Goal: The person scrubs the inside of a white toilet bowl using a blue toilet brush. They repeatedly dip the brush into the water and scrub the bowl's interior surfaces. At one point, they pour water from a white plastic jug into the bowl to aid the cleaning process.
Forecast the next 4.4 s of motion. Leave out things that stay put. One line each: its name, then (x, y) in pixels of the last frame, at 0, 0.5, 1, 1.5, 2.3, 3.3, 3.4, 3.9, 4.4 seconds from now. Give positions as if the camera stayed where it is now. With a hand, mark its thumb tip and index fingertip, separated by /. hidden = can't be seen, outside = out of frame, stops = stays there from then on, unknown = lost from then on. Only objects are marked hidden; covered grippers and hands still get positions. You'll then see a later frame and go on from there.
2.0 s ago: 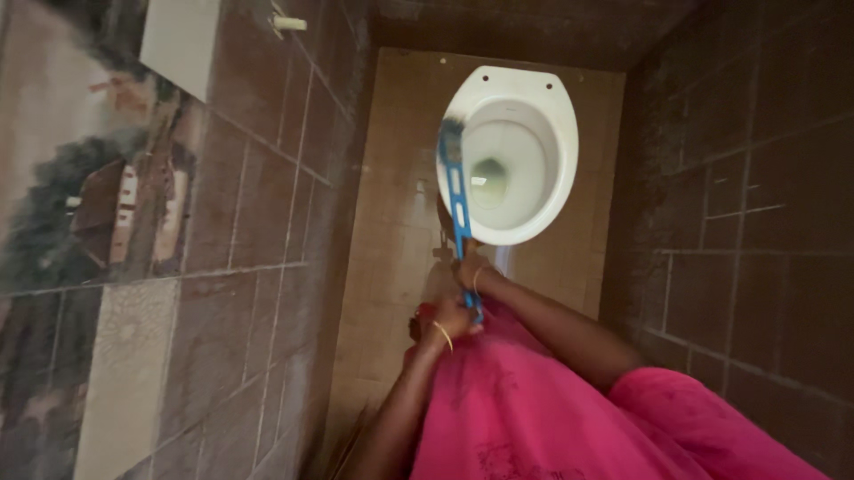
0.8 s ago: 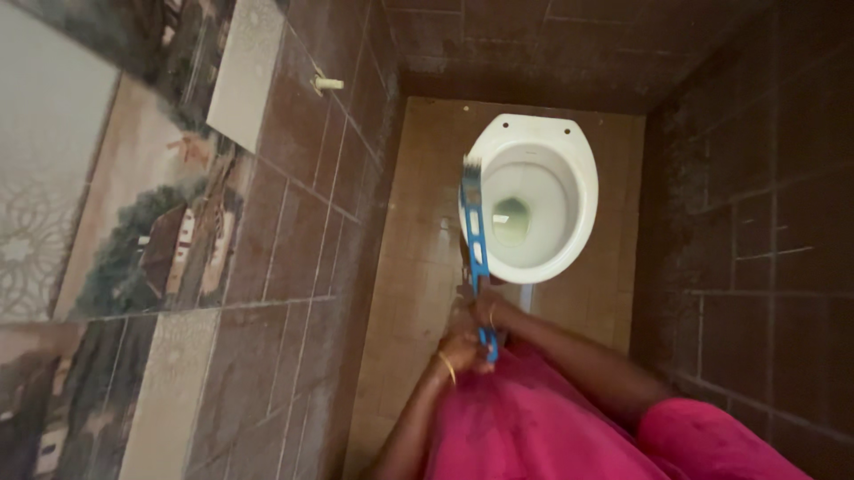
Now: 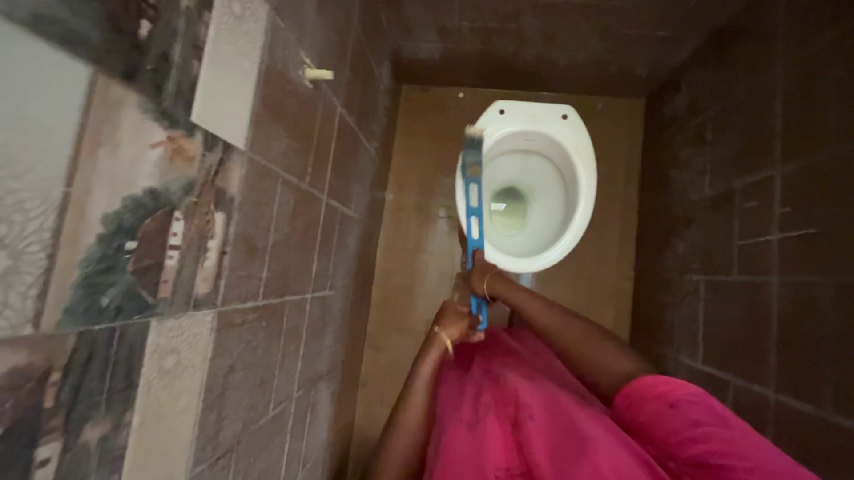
blue toilet brush: (475, 225) (473, 229) (469, 245) (464, 258) (462, 223) (456, 236) (455, 247) (454, 251) (464, 247)
left hand: (479, 328)/(478, 326) (480, 322)/(481, 325) (476, 341)/(474, 337) (476, 353)/(474, 350) (462, 333)/(458, 324) (456, 327)/(455, 324) (461, 335)/(465, 330) (463, 352)/(462, 353) (473, 340)/(475, 338)
right hand: (462, 279)/(464, 260) (461, 282)/(463, 258) (458, 286)/(461, 263) (457, 302)/(466, 289) (447, 274)/(455, 259) (444, 272)/(456, 265) (444, 282)/(458, 275) (444, 300)/(454, 291) (455, 287)/(464, 264)

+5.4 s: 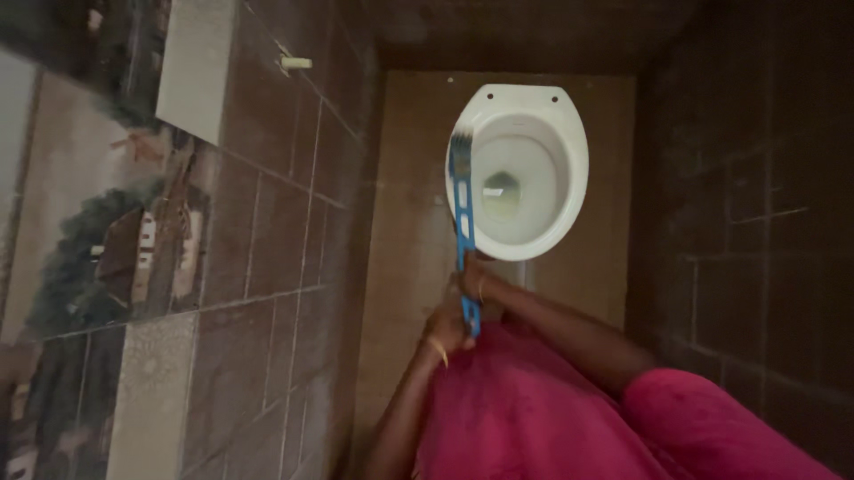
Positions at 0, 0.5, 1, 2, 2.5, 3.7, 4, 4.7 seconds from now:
blue toilet brush: (466, 229) (526, 205) (565, 233) (596, 237) (582, 250) (604, 217) (625, 239) (598, 219)
left hand: (469, 320)/(470, 324) (519, 273)/(520, 272) (599, 321)/(597, 325) (518, 303)/(523, 298) (518, 306)/(523, 301) (479, 302)/(486, 298) (480, 295)/(485, 289) (472, 284)/(478, 274)
right hand: (451, 266)/(470, 248) (509, 233)/(526, 220) (570, 276)/(578, 259) (581, 279)/(596, 262) (589, 319)/(603, 284) (611, 294)/(621, 266) (636, 325)/(648, 299) (616, 293)/(622, 259)

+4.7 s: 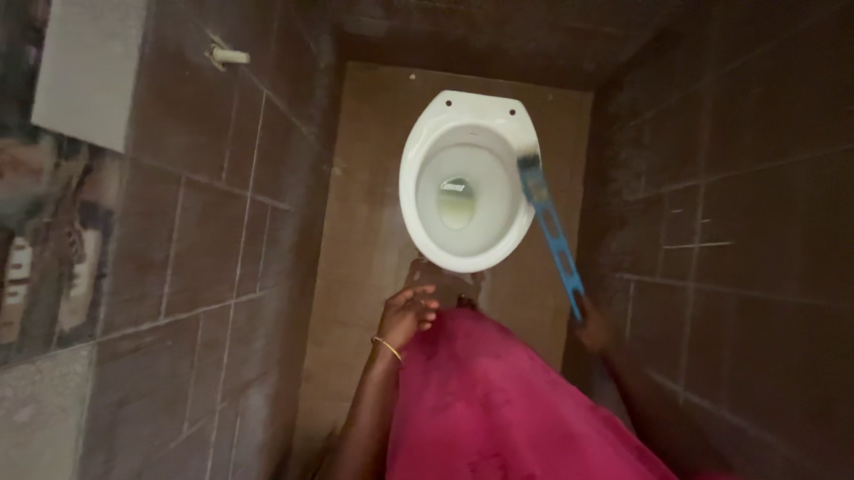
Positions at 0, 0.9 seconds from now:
left hand: (421, 301)/(429, 290) (403, 319)/(412, 311)
right hand: (565, 312)/(573, 278) (554, 295)/(567, 269)

